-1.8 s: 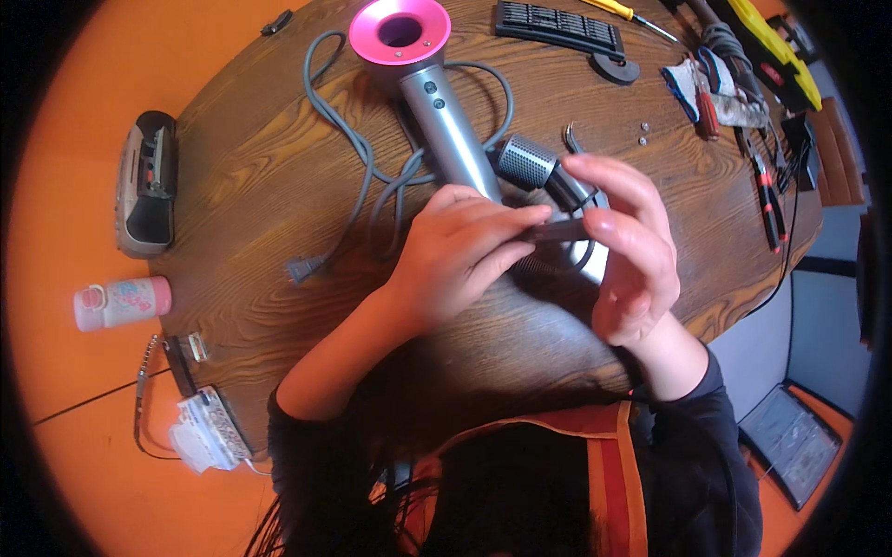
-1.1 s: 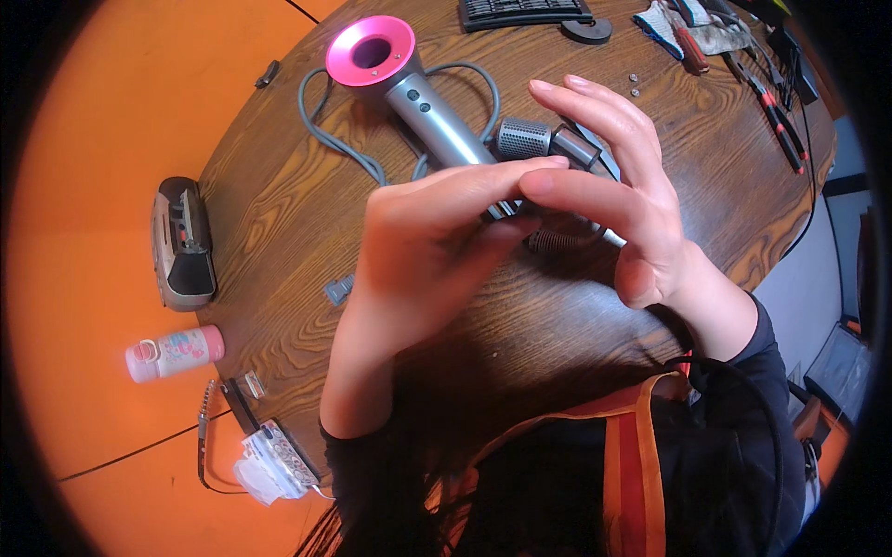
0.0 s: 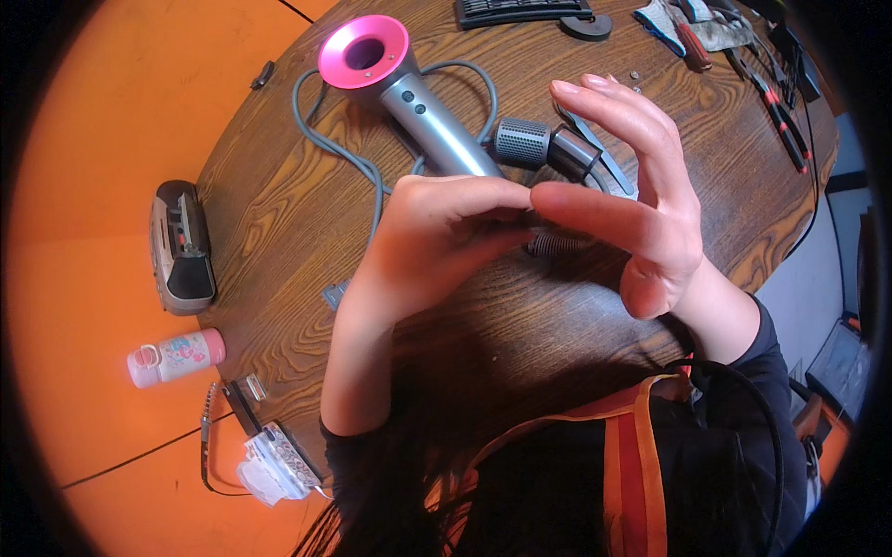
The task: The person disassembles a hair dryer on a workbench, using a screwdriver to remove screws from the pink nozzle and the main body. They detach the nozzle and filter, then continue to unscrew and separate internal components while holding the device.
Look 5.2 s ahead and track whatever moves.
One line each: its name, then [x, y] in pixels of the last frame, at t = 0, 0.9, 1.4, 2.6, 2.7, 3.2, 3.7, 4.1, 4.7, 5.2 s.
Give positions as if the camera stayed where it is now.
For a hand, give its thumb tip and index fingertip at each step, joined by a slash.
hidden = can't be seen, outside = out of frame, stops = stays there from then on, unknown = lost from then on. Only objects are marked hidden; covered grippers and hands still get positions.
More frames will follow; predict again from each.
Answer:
dark grey precision screwdriver: hidden [552, 206] [563, 200] [544, 223] [544, 220] [550, 221] [605, 165] [601, 180] [705, 104] [743, 153]
tiny screw: hidden hidden hidden hidden hidden hidden [511, 195] [518, 238] [500, 238] [547, 151]
left hand: [529, 235]/[538, 204] [468, 251]/[497, 188] [484, 245]/[509, 192] [488, 251]/[510, 191] [488, 251]/[510, 191] [488, 251]/[509, 194] [495, 249]/[505, 194] [517, 257]/[511, 234] [491, 250]/[488, 240] [525, 169]/[541, 153]
right hand: [627, 334]/[557, 176] [556, 225]/[581, 184] [580, 202]/[603, 148] [561, 253]/[568, 229] [559, 266]/[562, 242] [576, 232]/[588, 211] [645, 169]/[696, 109] [620, 187]/[669, 114] [756, 83]/[753, 48] [744, 105]/[732, 83]

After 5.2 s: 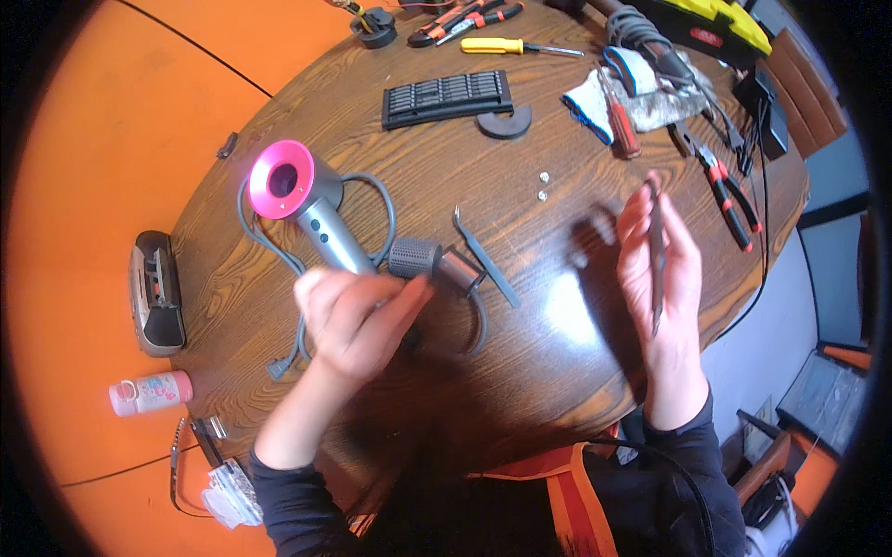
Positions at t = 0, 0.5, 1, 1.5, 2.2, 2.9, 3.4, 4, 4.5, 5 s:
grey and pink hair dryer: [322, 234] [322, 234] [322, 234] [322, 234] [322, 234] [327, 238] [302, 269] [291, 292] [314, 292] [280, 283]
dark grey precision screwdriver: [656, 253] [638, 280] [631, 253] [553, 276] [472, 326] [524, 292] [549, 323] [526, 391] [532, 406] [557, 265]
left hand: [411, 290]/[417, 285] [500, 127]/[496, 123] [428, 378]/[439, 358] [405, 398]/[404, 384] [376, 353]/[361, 320] [373, 258]/[346, 234] [307, 315]/[378, 237] [304, 324]/[384, 257] [333, 343]/[404, 280] [319, 286]/[340, 253]
right hand: [667, 198]/[655, 175] [647, 214]/[633, 186] [643, 203]/[628, 179] [607, 262]/[650, 197] [508, 333]/[557, 324] [577, 282]/[634, 237] [634, 361]/[731, 311] [570, 520]/[657, 525] [561, 531]/[638, 537] [598, 270]/[600, 266]

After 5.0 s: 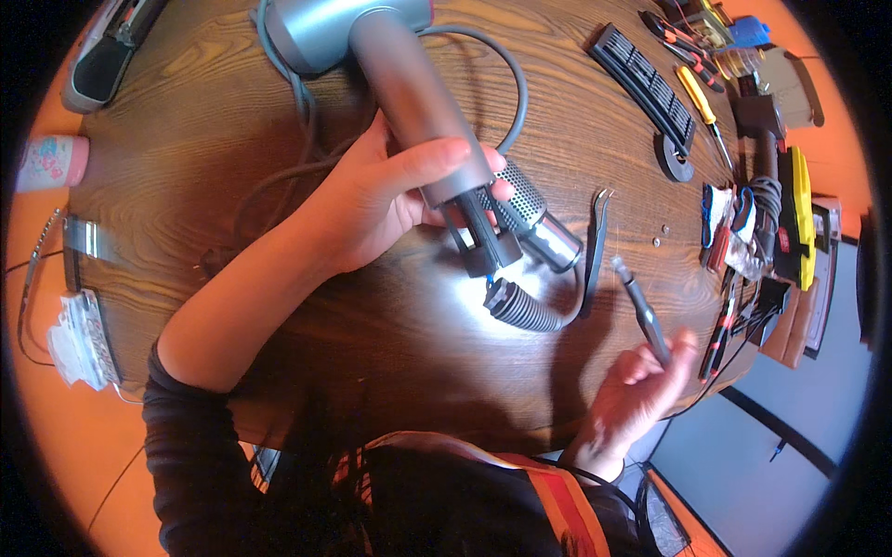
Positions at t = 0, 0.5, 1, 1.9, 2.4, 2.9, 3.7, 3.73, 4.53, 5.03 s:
grey and pink hair dryer: [404, 86] [414, 109] [415, 114] [414, 115] [415, 114] [415, 116] [412, 110] [412, 108] [394, 92] [376, 67]
dark grey precision screwdriver: [644, 312] [588, 266] [563, 284] [565, 272] [565, 271] [563, 273] [557, 278] [557, 277] [558, 265] [572, 283]
left hand: [460, 145]/[471, 116] [470, 158]/[489, 138] [467, 155]/[494, 154] [470, 148]/[484, 128] [470, 147]/[481, 125] [470, 155]/[488, 131] [471, 156]/[493, 142] [470, 156]/[493, 143] [474, 176]/[495, 140] [479, 223]/[466, 102]
right hand: [685, 350]/[672, 340] [606, 335]/[582, 293] [579, 315]/[583, 303] [581, 319]/[590, 312] [579, 319]/[589, 312] [578, 319]/[587, 313] [571, 324]/[584, 315] [571, 326]/[584, 315] [568, 307]/[571, 266] [617, 297]/[576, 271]

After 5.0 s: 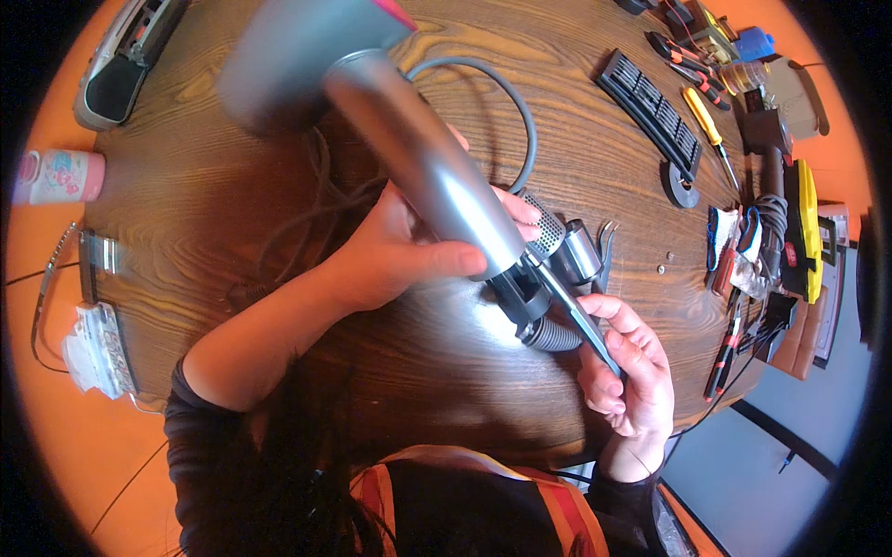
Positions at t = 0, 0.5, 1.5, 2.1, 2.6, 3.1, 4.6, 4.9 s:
grey and pink hair dryer: [390, 123] [392, 138] [399, 142] [397, 143] [399, 147] [410, 149] [401, 146] [403, 147]
dark grey precision screwdriver: [576, 315] [561, 301] [564, 310] [558, 294] [570, 298] [565, 305] [576, 306] [566, 300]
left hand: [487, 268]/[476, 143] [485, 278]/[491, 191] [486, 282]/[482, 173] [485, 271]/[506, 207] [485, 265]/[493, 184] [486, 274]/[509, 204] [480, 268]/[482, 153] [484, 270]/[482, 159]
right hand: [618, 328]/[580, 303] [579, 333]/[571, 289] [597, 331]/[575, 312] [574, 326]/[578, 296] [618, 325]/[590, 290] [590, 330]/[568, 292] [625, 319]/[590, 299] [594, 334]/[585, 301]

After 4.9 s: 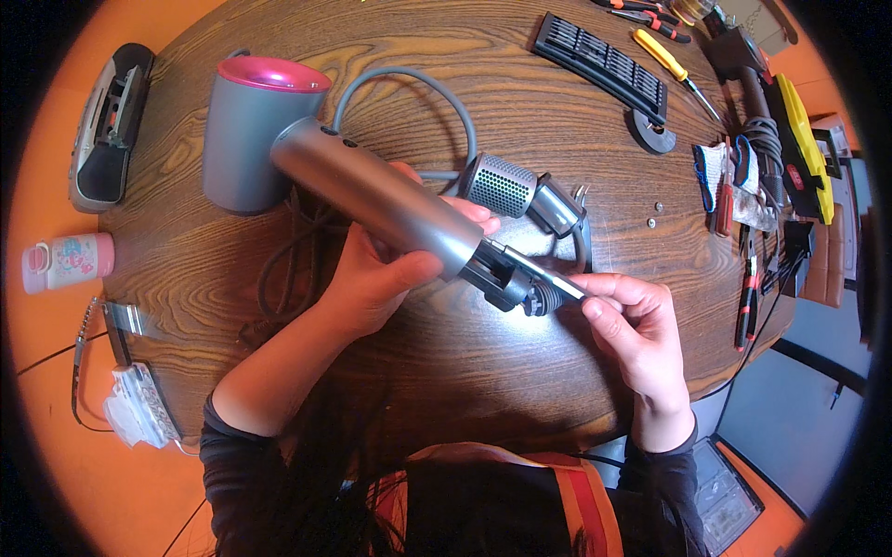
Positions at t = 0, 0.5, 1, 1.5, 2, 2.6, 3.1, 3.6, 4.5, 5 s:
dark grey precision screwdriver: [546, 277] [552, 271] [550, 269] [554, 272] [552, 270] [547, 270] [570, 281] [570, 282] [571, 523] [563, 510]
left hand: [434, 266]/[429, 160] [430, 250]/[429, 180] [434, 251]/[432, 199] [424, 247]/[425, 153] [430, 256]/[433, 190] [420, 252]/[424, 156] [422, 255]/[423, 173] [413, 255]/[426, 154] [413, 250]/[423, 171] unknown
right hand: [582, 306]/[567, 274] [590, 299]/[573, 258] [580, 304]/[561, 262] [609, 301]/[576, 260] [594, 298]/[580, 280] [591, 297]/[579, 271] [584, 308]/[604, 270] [591, 321]/[612, 279] [674, 536]/outside unknown

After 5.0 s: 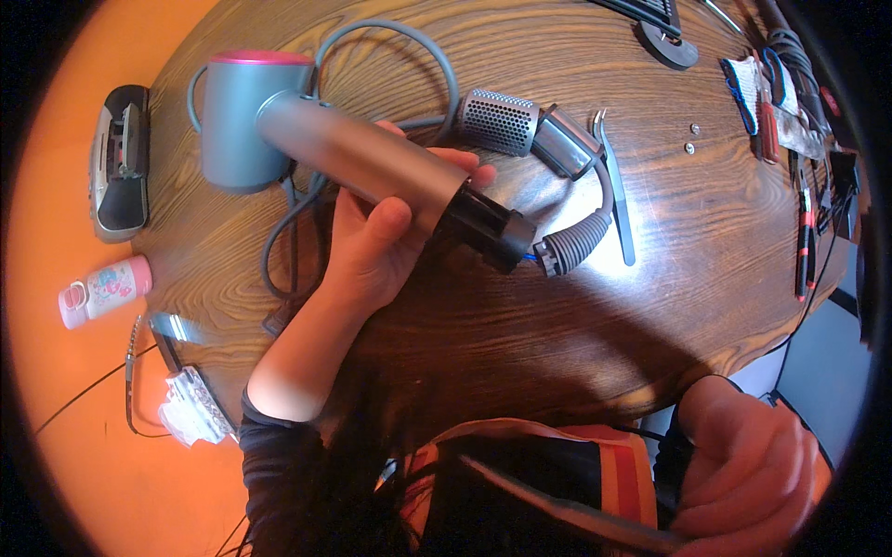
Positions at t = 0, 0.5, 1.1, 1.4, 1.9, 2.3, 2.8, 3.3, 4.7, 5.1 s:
grey and pink hair dryer: [326, 139] [327, 139] [327, 140] [327, 137] [339, 129] [336, 130] [339, 130] hidden [340, 126] [339, 127]
dark grey precision screwdriver: [578, 515] [573, 497] [610, 229] [669, 225] [616, 225] [614, 219] [608, 220] [602, 219] [608, 226] [600, 231]

